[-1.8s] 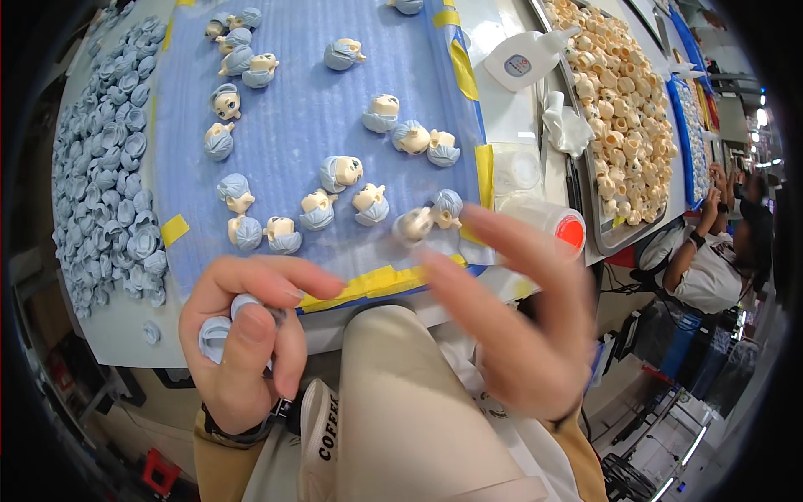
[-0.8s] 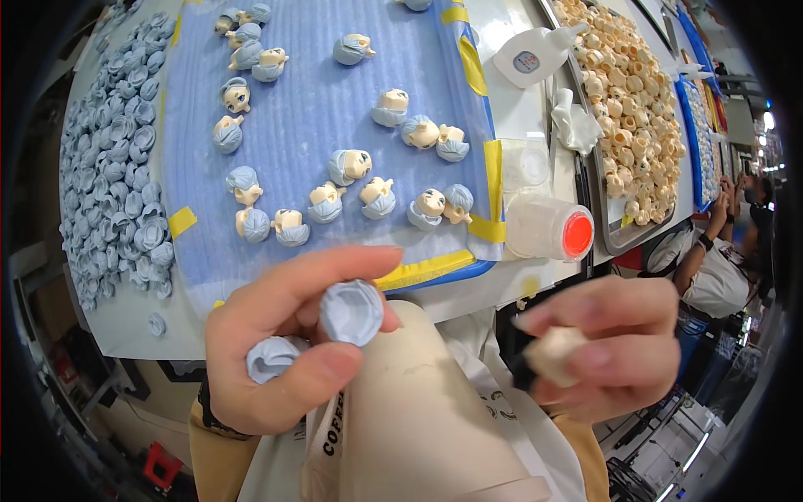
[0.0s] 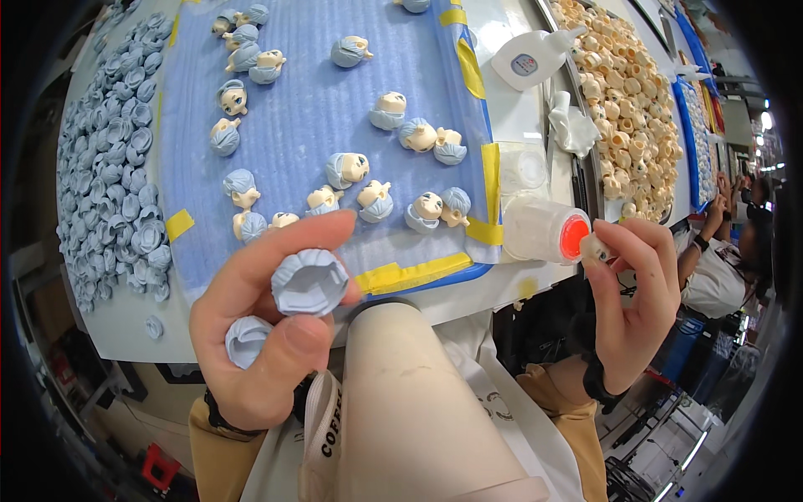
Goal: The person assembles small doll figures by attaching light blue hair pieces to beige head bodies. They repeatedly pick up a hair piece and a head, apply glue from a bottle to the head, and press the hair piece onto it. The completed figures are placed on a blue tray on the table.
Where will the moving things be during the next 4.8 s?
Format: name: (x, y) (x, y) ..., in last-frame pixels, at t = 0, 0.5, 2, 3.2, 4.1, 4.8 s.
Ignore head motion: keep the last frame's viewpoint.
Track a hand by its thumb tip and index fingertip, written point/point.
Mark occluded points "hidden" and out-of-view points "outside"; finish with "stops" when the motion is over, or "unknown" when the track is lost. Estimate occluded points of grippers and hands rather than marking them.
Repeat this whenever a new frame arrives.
light blue hair piece: (309, 282) (307, 289) (375, 237) stops
light blue hair piece: (248, 341) (250, 320) (241, 305) (371, 342) (368, 344) (398, 330)
light blue hair piece: hidden hidden (269, 349) (297, 349) (293, 347) (305, 338)
beige doll head: (595, 248) (587, 251) (390, 236) stops
beige doll head: hidden hidden hidden (638, 272) (585, 248) (590, 307)
left hand: (314, 329)/(318, 226) (303, 336)/(289, 229) (170, 288)/(298, 306) (347, 381)/(382, 296) (347, 386)/(365, 293) (393, 375)/(359, 279)
right hand: (591, 264)/(608, 232) (584, 266)/(604, 240) (530, 287)/(540, 231) (633, 297)/(658, 259) (587, 267)/(593, 233) (555, 333)/(608, 301)

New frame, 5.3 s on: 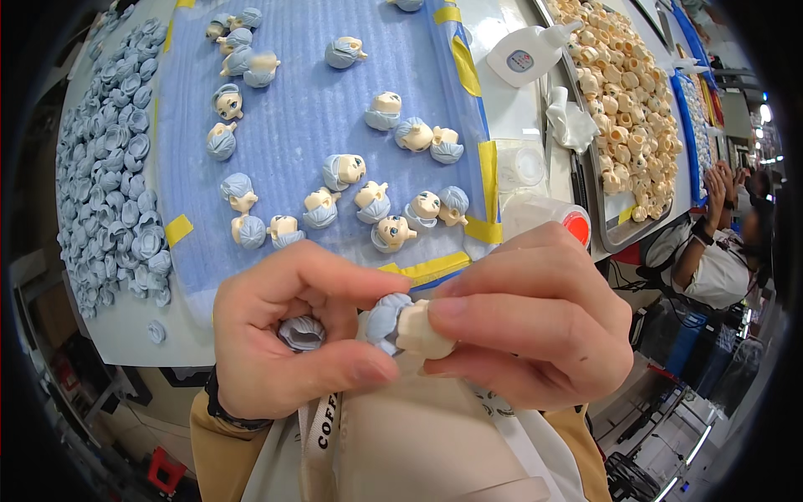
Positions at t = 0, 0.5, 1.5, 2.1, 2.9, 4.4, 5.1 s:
light blue hair piece: (386, 323) (379, 330) (414, 259) (399, 178) stops
light blue hair piece: (301, 333) (301, 331) (189, 358) (241, 322) (302, 314) (399, 293) (374, 304)
beige doll head: (423, 330) (402, 329) hidden (415, 173) stops
beige doll head: hidden hidden hidden hidden hidden (505, 353) (585, 239)
doll head with blue hair: (423, 208) (423, 208) (422, 206) (340, 116) stops
left hand: (397, 368)/(384, 278) (365, 341)/(380, 302) (117, 301)/(170, 316) (249, 364)/(259, 269) (252, 322)/(289, 262) (378, 327)/(407, 254) (367, 353)/(364, 258)
right hand: (426, 357)/(455, 308) (418, 344)/(423, 324) (424, 287)/(425, 227) (659, 236)/(670, 213) (656, 232)/(666, 217) (476, 365)/(538, 329) (584, 251)/(596, 219)

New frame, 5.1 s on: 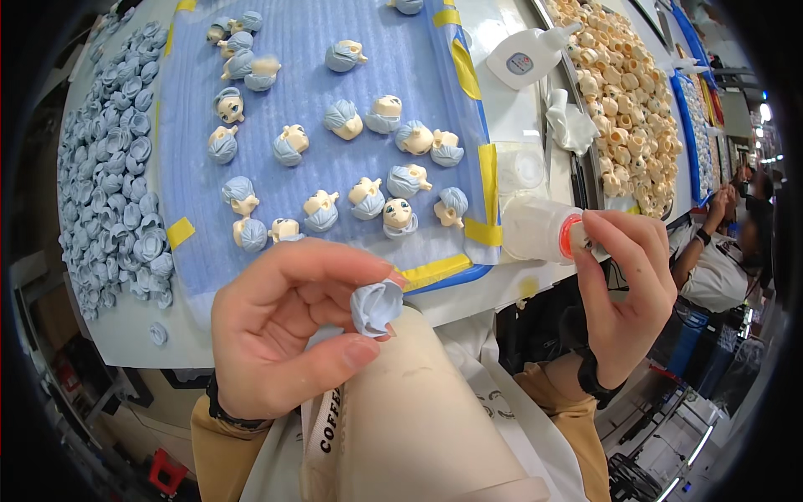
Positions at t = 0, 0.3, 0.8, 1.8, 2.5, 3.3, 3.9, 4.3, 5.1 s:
cream coffee tumbler: (422, 420) (422, 420) (422, 420) (422, 420) (422, 420) (422, 420) (422, 420) (418, 416) (432, 441)
light blue hair piece: (376, 307) (379, 306) (374, 292) (388, 309) (390, 280) (348, 244) stops
beige doll head: (586, 241) (587, 244) (596, 253) (413, 309) (408, 276) (336, 254) stops
pile of light blue hair pieces: (115, 176) (115, 176) (115, 176) (115, 176) (115, 176) (115, 176) (113, 180) (99, 166) (115, 183)
left hand: (370, 356)/(366, 262) (371, 354)/(367, 261) (374, 328)/(354, 240) (369, 315)/(352, 233) (370, 284)/(362, 241) (175, 324)/(113, 306) (173, 306)/(107, 277) (91, 266)/(53, 201) (93, 209)/(80, 153)
right hand: (586, 253)/(597, 221) (588, 261)/(600, 232) (595, 273)/(614, 246) (400, 340)/(414, 255) (391, 307)/(409, 236) (442, 292)/(422, 241) (611, 307)/(627, 288) (482, 423)/(429, 395) (497, 452)/(496, 436)

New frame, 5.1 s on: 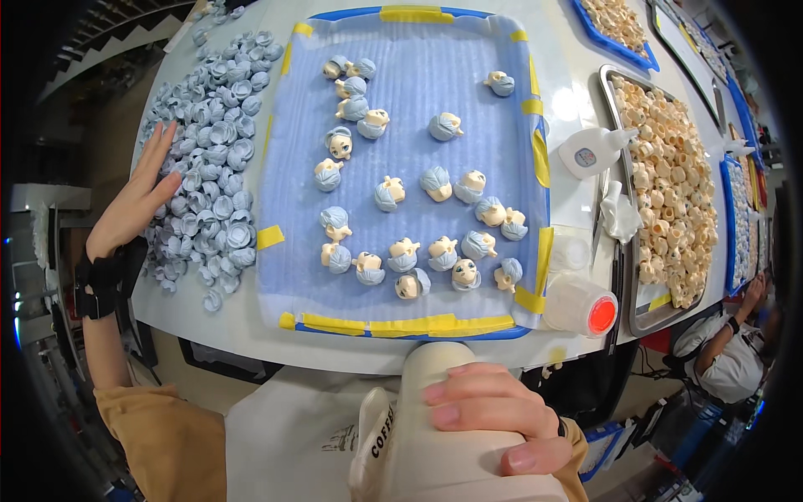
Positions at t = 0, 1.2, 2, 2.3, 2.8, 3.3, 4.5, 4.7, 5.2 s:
cream coffee tumbler: (458, 446) outside outside (60, 365) (132, 35) (172, 8) (164, 18) (170, 14) (152, 24)
left hand: (178, 183)/(174, 127) outside/(314, 486) outside/(366, 433) (87, 409)/(67, 327) (148, 23)/(137, 24) (166, 30)/(163, 34) (173, 15)/(157, 14) (174, 18)/(157, 24) (253, 143)/(241, 84)
right hand: (501, 473)/(506, 451) (366, 500)/outside outside outside/(343, 471) (486, 431)/(472, 405) (498, 403)/(483, 390) (502, 395)/(487, 387) (500, 392)/(488, 384) (498, 403)/(495, 393)

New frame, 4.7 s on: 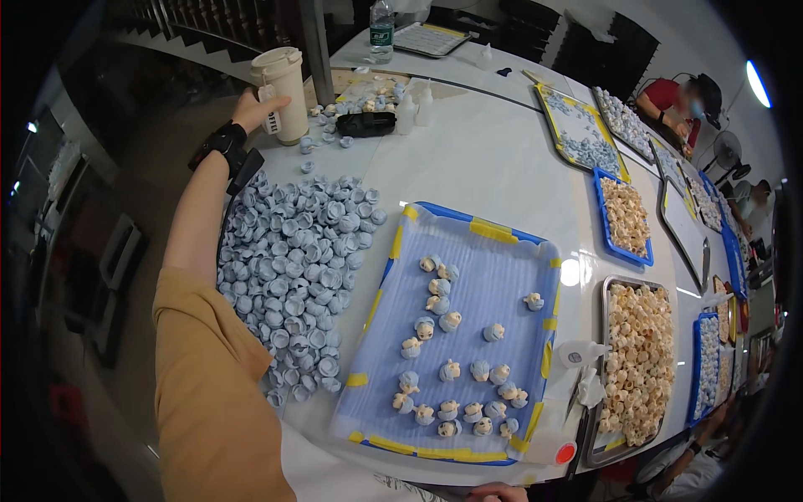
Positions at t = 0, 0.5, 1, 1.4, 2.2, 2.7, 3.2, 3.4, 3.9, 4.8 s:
pile of light blue hair pieces: (295, 276) (287, 288) (292, 286) (283, 293) (288, 299) (279, 310) (277, 335) (283, 298) stops
left hand: (285, 102)/(264, 90) (344, 288)/(341, 227) (332, 333)/(333, 272) (298, 392)/(306, 319) (296, 410)/(279, 356) (302, 407)/(242, 356) (250, 413)/(202, 312) (239, 290)/(224, 232) (243, 323)/(224, 270) (286, 324)/(275, 261)
right hand: (484, 498)/(474, 494) outside/(480, 499) outside/(463, 500) outside/(465, 499) (631, 438)/(652, 417) (637, 433)/(654, 419) (636, 438)/(647, 428) (631, 437)/(643, 428) (627, 443)/(639, 434) (624, 444)/(636, 435)

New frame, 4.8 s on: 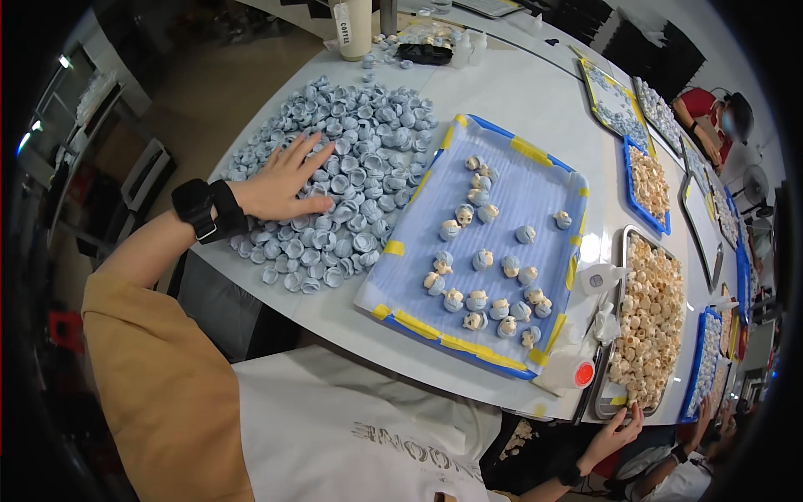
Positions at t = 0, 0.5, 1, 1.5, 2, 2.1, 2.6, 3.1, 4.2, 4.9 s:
pile of light blue hair pieces: (329, 179) (323, 183) (321, 188) (326, 186) (327, 184) (324, 185) (325, 196) (316, 193) (309, 192) (325, 191)
left hand: (326, 202)/(327, 145) (323, 221)/(325, 164) (359, 122)/(351, 89) (357, 171)/(346, 124) (358, 168)/(345, 125) (353, 163)/(341, 126) (379, 91)/(367, 75) (372, 124)/(352, 108) (333, 111)/(324, 96) (391, 114)/(387, 95)
right hand: (625, 412)/(637, 406) (625, 411)/(635, 405) (624, 412)/(632, 407) (622, 414)/(629, 408) (621, 412)/(626, 407) (621, 414)/(626, 408) (619, 418)/(619, 414) unknown

